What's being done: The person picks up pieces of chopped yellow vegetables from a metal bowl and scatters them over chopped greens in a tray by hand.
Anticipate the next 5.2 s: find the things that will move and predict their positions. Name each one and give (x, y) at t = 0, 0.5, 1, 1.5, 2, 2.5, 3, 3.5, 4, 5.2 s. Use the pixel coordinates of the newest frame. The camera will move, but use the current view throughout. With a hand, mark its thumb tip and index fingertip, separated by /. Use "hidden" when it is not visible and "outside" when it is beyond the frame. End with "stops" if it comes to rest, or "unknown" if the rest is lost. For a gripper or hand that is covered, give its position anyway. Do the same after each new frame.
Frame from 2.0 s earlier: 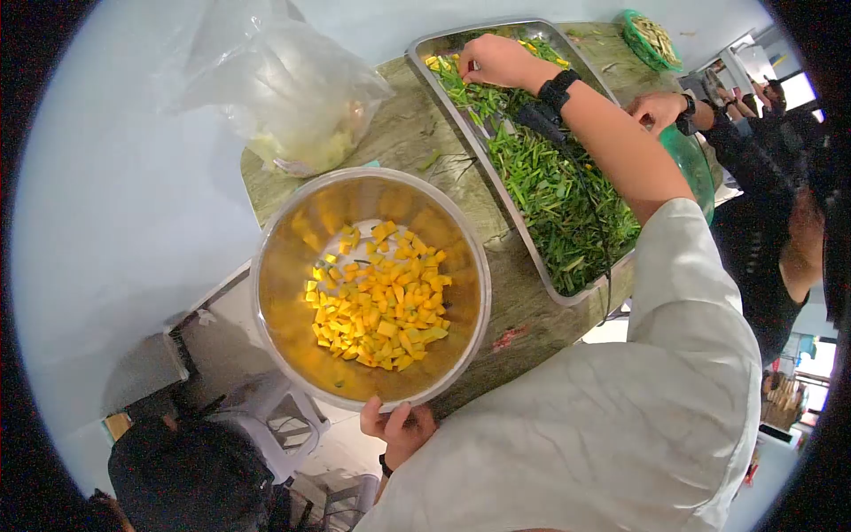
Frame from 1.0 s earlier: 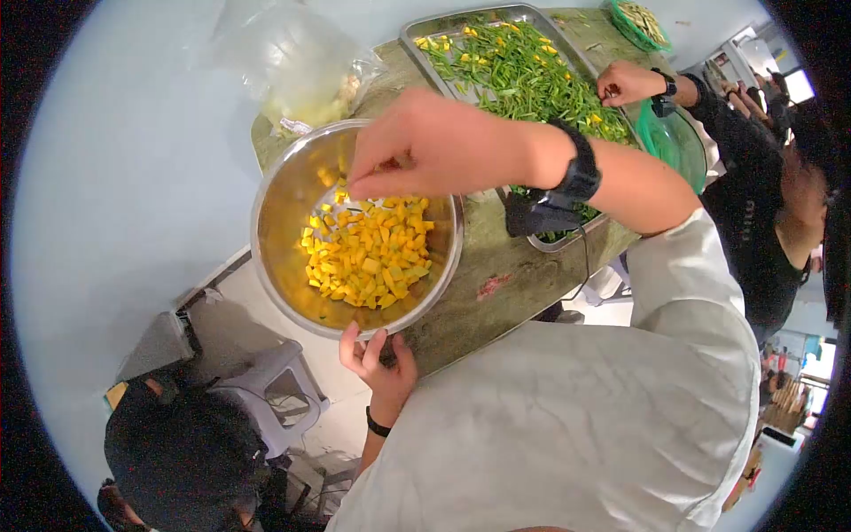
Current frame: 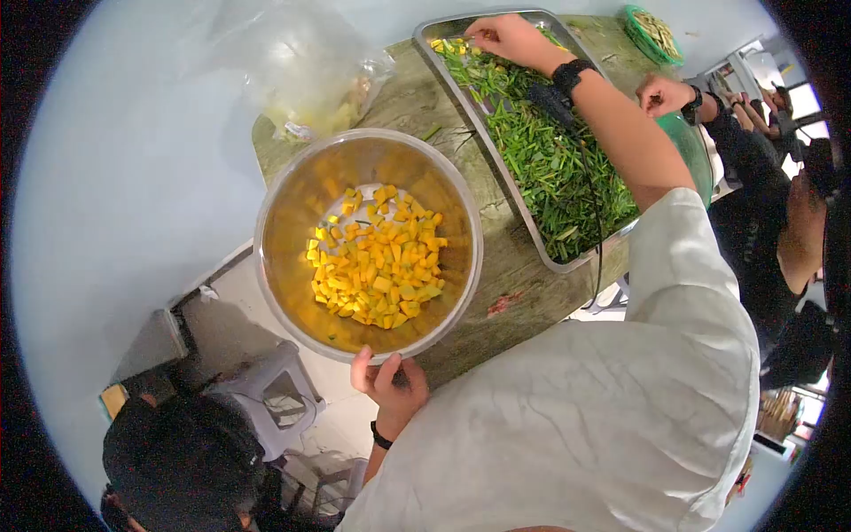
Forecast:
yellow vegetable piece: (471, 43) (381, 219) hidden hidden hidden hidden hidden hidden hidden hidden
yellow vegetable piece: hidden hidden (495, 66) (495, 66) (495, 56) (507, 50) (468, 93) hidden hidden hidden
right hand: (478, 40)/(470, 35) (388, 196)/(378, 192) (523, 61)/(516, 57) (505, 63)/(497, 55) (498, 61)/(497, 52) (511, 52)/(511, 48) (481, 106)/(470, 93) (485, 52)/(486, 51) (484, 56)/(491, 49) (445, 47)/(454, 39)

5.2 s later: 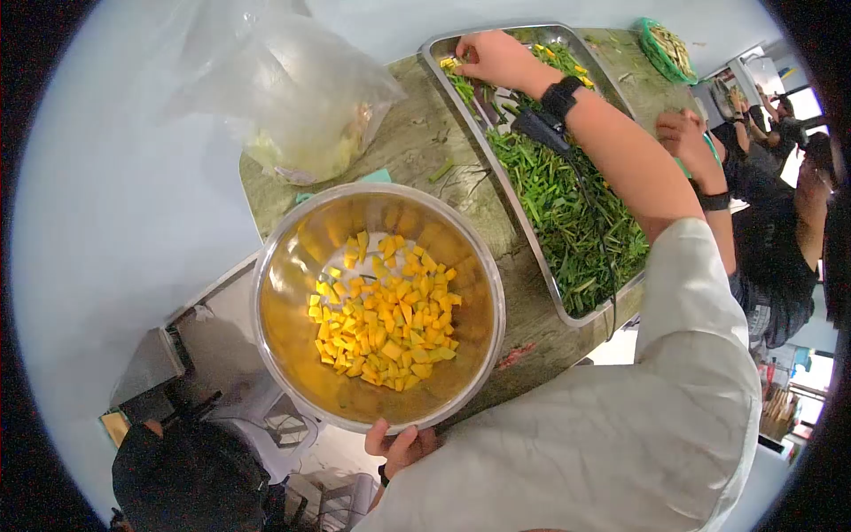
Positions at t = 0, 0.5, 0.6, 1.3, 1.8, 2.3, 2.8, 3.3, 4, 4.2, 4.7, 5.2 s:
yellow vegetable piece: hidden hidden hidden hidden hidden hidden (391, 252) (391, 388) hidden hidden hidden hidden
yellow vegetable piece: hidden hidden hidden hidden hidden hidden hidden hidden (456, 75) (456, 75) (463, 62) (451, 234)
left hand: (418, 420)/(411, 430) (424, 422)/(418, 429) (422, 419)/(415, 430) (411, 421)/(411, 427) (416, 419)/(407, 425) (414, 421)/(414, 427) (416, 418)/(410, 417) (415, 415)/(405, 413) (416, 418)/(403, 423) (409, 419)/(411, 425) (412, 420)/(409, 426) (415, 417)/(405, 421)
right hand: (456, 68)/(466, 58) (499, 77)/(503, 73) (482, 59)/(484, 54) (463, 48)/(471, 49) (445, 55)/(454, 51) (447, 63)/(445, 55) (402, 260)/(389, 238) (417, 393)/(400, 376) (464, 65)/(462, 62) (462, 69)/(452, 65) (465, 66)/(463, 57) (456, 239)/(449, 207)

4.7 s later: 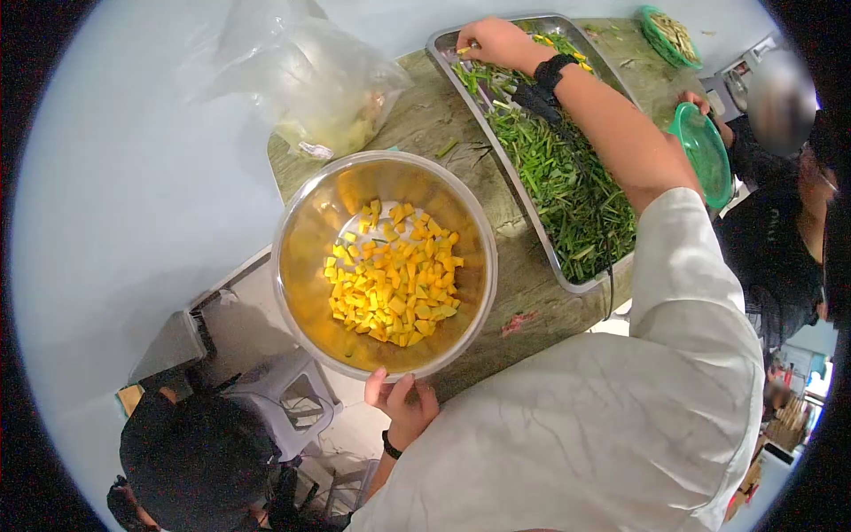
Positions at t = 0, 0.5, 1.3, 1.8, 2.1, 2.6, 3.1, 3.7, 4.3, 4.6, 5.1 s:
yellow vegetable piece: (463, 52) (431, 172) hidden hidden hidden hidden hidden hidden hidden hidden hidden
right hand: (466, 56)/(465, 49) (439, 181)/(435, 159) (490, 87)/(487, 92) (464, 130)/(460, 128) (469, 126)/(461, 121) (467, 136)/(464, 134) (473, 139)/(473, 140) (468, 131)/(468, 127) (431, 193)/(424, 185) (489, 83)/(479, 81) (527, 71)/(522, 60)

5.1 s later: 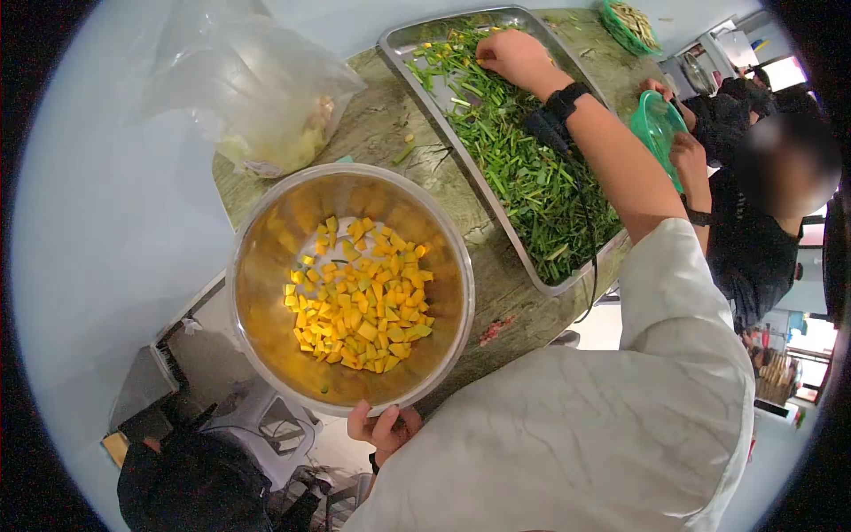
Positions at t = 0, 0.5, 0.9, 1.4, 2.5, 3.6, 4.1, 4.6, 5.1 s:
yellow vegetable piece: hidden hidden hidden hidden hidden (473, 82) (404, 168) hidden hidden
right hand: (486, 65)/(480, 53) (486, 61)/(486, 54) (478, 49)/(481, 38) (460, 58)/(462, 50) (472, 60)/(468, 54) (482, 82)/(477, 73) (425, 155)/(415, 144) (443, 67)/(437, 47) (448, 49)/(448, 41)

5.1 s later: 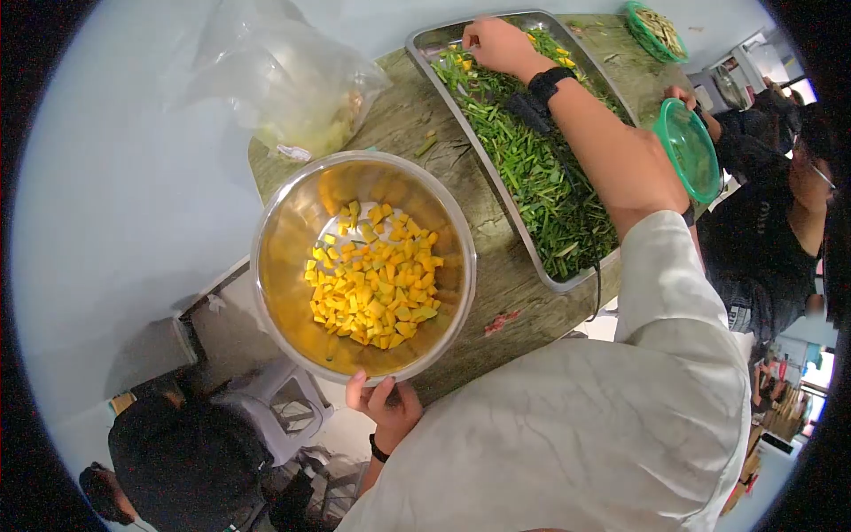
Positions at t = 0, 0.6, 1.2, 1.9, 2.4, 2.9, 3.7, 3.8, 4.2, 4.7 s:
yellow vegetable piece: (446, 64) (400, 86) hidden hidden hidden hidden hidden hidden hidden hidden
yellow vegetable piece: hidden hidden hidden hidden hidden hidden (449, 51) (449, 51) (444, 48) (380, 234)
right hand: (472, 51)/(472, 44) (413, 88)/(410, 76) (462, 61)/(459, 49) (466, 56)/(466, 50) (470, 58)/(467, 53) (474, 55)/(476, 49) (460, 35)/(458, 33) (456, 44)/(456, 43) (448, 48)/(446, 43) (400, 254)/(394, 244)

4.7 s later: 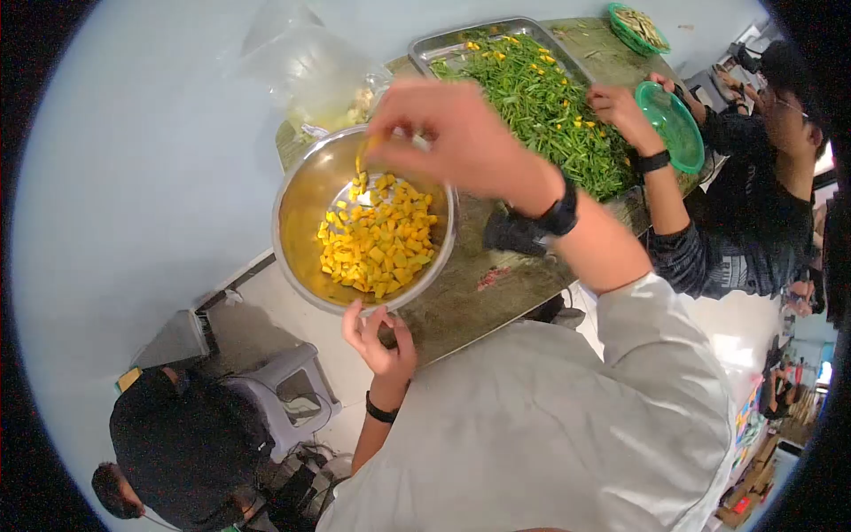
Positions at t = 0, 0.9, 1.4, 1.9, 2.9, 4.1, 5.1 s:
left hand: (393, 321)/(382, 306) (369, 326)/(370, 307) (359, 320)/(362, 306) (354, 319)/(357, 304) (350, 329)/(354, 314) (334, 361)/(340, 347) (334, 376)/(341, 362)
right hand: (382, 148)/(378, 140) (468, 47)/(466, 52) (468, 53)/(476, 64) (478, 61)/(466, 69) (458, 53)/(463, 48) (455, 74)/(456, 69) (444, 76)/(445, 71)

